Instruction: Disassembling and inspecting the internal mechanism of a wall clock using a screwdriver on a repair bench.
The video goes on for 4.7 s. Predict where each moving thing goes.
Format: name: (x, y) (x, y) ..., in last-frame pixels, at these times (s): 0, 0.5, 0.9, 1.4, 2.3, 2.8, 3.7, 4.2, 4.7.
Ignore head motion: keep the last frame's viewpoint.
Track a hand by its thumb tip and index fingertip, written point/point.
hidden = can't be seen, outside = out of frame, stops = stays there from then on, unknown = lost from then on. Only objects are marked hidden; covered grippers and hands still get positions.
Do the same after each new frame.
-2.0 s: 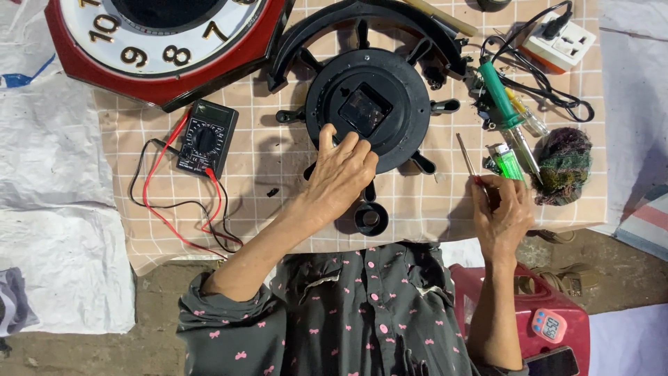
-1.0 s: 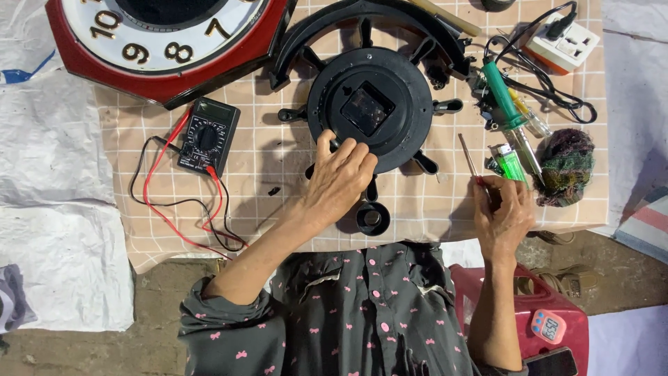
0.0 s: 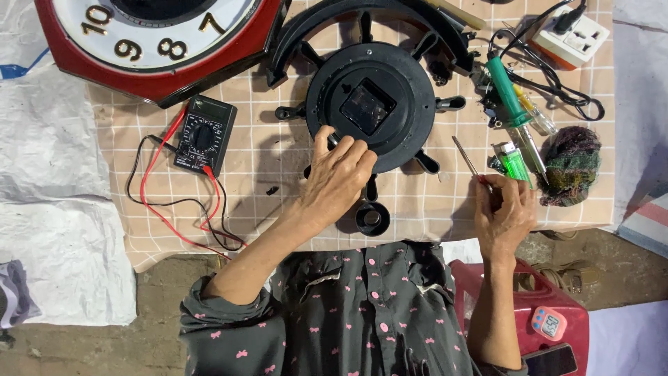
red-handled screwdriver: (475, 172) (474, 172) (474, 173) (488, 177) (362, 167) (356, 167) (376, 159) (364, 162) (366, 167)
left hand: (360, 162)/(364, 164) (360, 161)/(363, 165) (365, 165)/(366, 166) (353, 174)/(363, 166) (347, 191)/(350, 182) (347, 195)/(351, 176) (347, 191)/(352, 178) (344, 193)/(351, 178) (341, 191)/(355, 178)
right hand: (478, 180)/(486, 180) (480, 182)/(487, 179) (477, 180)/(486, 180) (493, 181)/(501, 177) (378, 148)/(373, 161) (362, 150)/(373, 165) (388, 144)/(401, 150) (403, 146)/(395, 155) (453, 179)/(419, 174)

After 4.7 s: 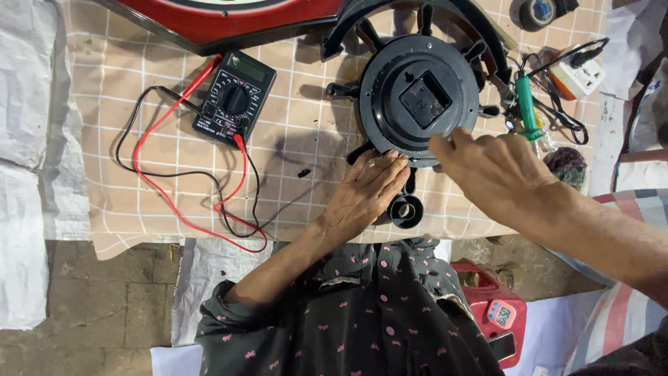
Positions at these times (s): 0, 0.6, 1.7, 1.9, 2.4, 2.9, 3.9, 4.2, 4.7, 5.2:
red-handled screwdriver: (430, 159) (435, 153) (451, 161) (470, 151) (532, 117) (543, 116) (535, 122) (533, 120) (530, 116) (510, 151)
left hand: (389, 181)/(409, 169) (386, 184)/(408, 168) (385, 158)/(390, 131) (394, 160)/(381, 115) (402, 152)/(382, 108) (406, 154)/(393, 127) (405, 157)/(395, 137) (403, 157)/(393, 137) (401, 156)/(390, 136) (405, 162)/(416, 158)
right hand: (514, 179)/(507, 170) (467, 152)/(464, 162) (468, 155)/(477, 174) (480, 146)/(480, 175) (525, 126)/(510, 135) (534, 124)/(520, 135) (521, 128)/(513, 139) (518, 127)/(511, 137) (517, 127)/(508, 137) (518, 165)/(513, 155)

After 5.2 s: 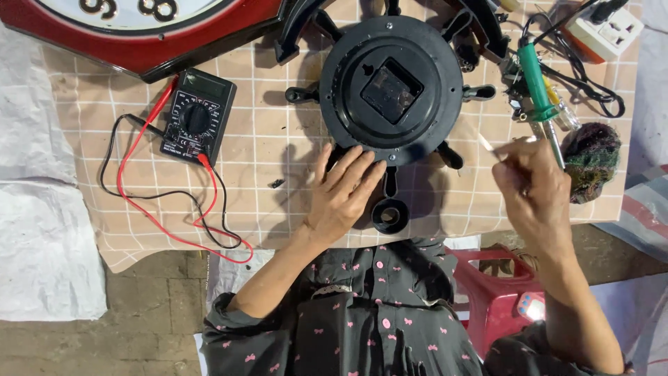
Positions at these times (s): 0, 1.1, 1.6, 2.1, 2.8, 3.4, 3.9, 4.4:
red-handled screwdriver: (491, 148) (409, 162) (399, 161) (390, 160) (429, 155) (383, 163) (422, 158) (395, 165)
left hand: (377, 167)/(384, 164) (360, 176)/(377, 167) (364, 177)/(369, 164) (368, 179)/(367, 166) (354, 183)/(371, 165) (357, 185)/(369, 168) (368, 181)/(372, 162) (364, 189)/(373, 174)
right hand: (500, 166)/(496, 152) (440, 157)/(418, 157) (436, 147)/(436, 162) (424, 167)/(409, 169) (440, 143)/(447, 166) (405, 175)/(406, 174) (435, 149)/(444, 166) (456, 165)/(457, 195)

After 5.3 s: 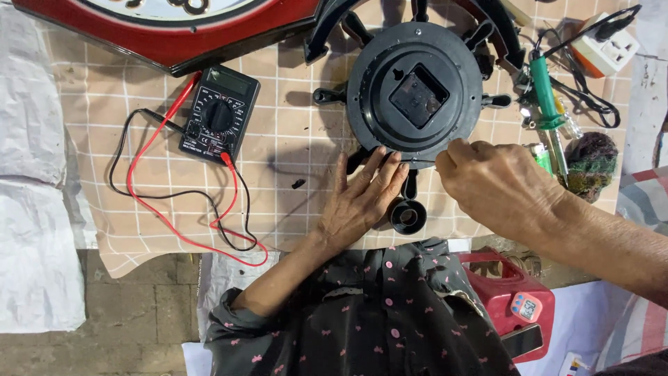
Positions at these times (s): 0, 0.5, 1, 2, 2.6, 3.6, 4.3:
red-handled screwdriver: (430, 161) (489, 163) (536, 165) (515, 125) stops
yellow tester screwdriver: (565, 115) (565, 115) (565, 115) hidden (530, 182) (460, 163) (448, 160)
left hand: (393, 185)/(406, 165) (390, 178)/(411, 165) (398, 177)/(418, 165) (389, 175)/(412, 162) (381, 180)/(403, 165) (391, 183)/(401, 165) (398, 189)/(404, 166)
right hand: (469, 162)/(462, 167) (599, 172)/(593, 156) (542, 180)/(534, 164) (571, 124)/(585, 118) (547, 188)/(557, 180) (474, 160)/(481, 160) (505, 141)/(462, 150)

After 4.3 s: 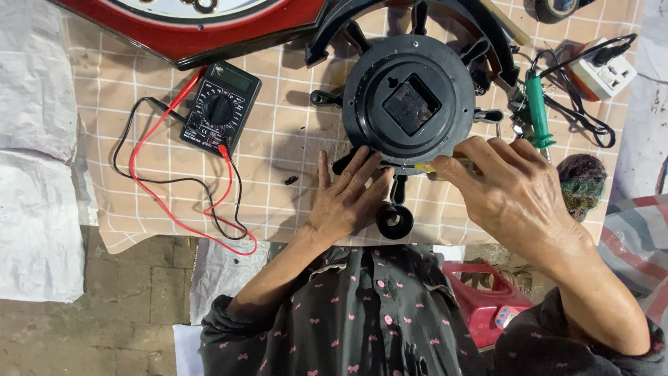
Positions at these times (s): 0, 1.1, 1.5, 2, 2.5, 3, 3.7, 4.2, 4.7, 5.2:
yellow tester screwdriver: (426, 167) (423, 173) (430, 172) (424, 167) (413, 172) (472, 163) (551, 152) (481, 127) (476, 131) (457, 135)
left hand: (385, 192)/(390, 170) (410, 166)/(418, 147) (431, 171)/(434, 157) (428, 168)/(422, 162) (434, 180)/(424, 163) (427, 177)/(423, 170) (348, 92)/(342, 63) (360, 85)/(366, 54) (359, 88)/(361, 55) (355, 91)/(358, 58)
right hand: (482, 154)/(440, 158) (473, 157)/(437, 167) (468, 150)/(439, 162) (464, 155)/(439, 161) (437, 169)/(433, 165) (444, 173)/(452, 185) (573, 170)/(541, 157) (527, 153)/(503, 147) (524, 156)/(501, 157) (518, 156)/(494, 157)

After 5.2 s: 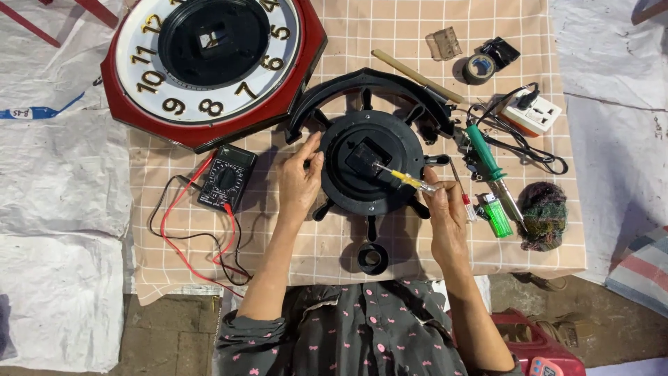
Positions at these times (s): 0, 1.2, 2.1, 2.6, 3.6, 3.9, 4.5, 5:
black ship-wheel and anchor clock: (372, 162) (372, 162) (368, 167) (373, 178) (339, 182) stops
yellow tester screwdriver: (405, 179) (468, 185) (505, 182) stops
left hand: (322, 156)/(320, 132) (305, 161)/(305, 141) (340, 97)/(351, 77) (334, 102)/(340, 83) (253, 229)/(272, 219) (270, 237)/(279, 223) (292, 242)/(292, 225) (287, 238)/(287, 224)
right hand: (444, 189)/(433, 192) (501, 202)/(497, 198) (383, 283)/(382, 248) (403, 287)/(399, 261) (417, 123)/(413, 112) (412, 118)/(410, 104) (342, 192)/(336, 168) (338, 191)/(329, 171)

